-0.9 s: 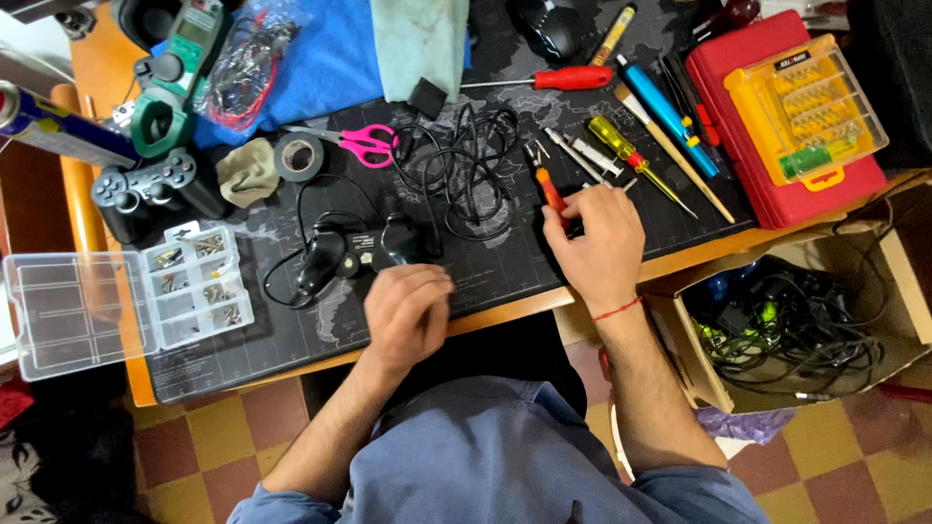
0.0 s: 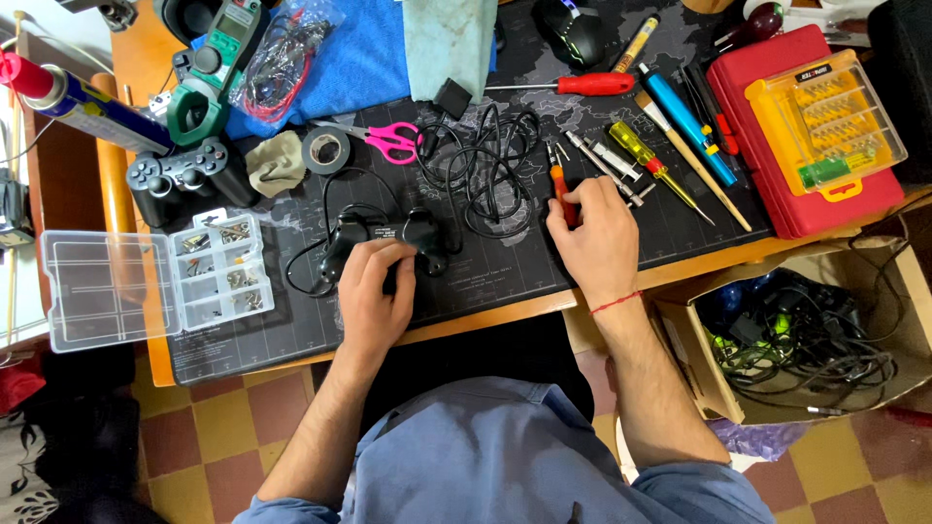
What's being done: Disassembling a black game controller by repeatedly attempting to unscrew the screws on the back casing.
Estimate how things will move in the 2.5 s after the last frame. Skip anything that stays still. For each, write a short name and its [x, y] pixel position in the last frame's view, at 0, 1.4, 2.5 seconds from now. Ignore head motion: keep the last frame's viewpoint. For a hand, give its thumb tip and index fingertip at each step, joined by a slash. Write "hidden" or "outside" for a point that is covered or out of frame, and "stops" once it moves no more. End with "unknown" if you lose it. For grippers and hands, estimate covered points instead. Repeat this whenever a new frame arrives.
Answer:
left hand: [406, 253]/[412, 248] [544, 183]/[548, 169] [441, 140]/[488, 127]

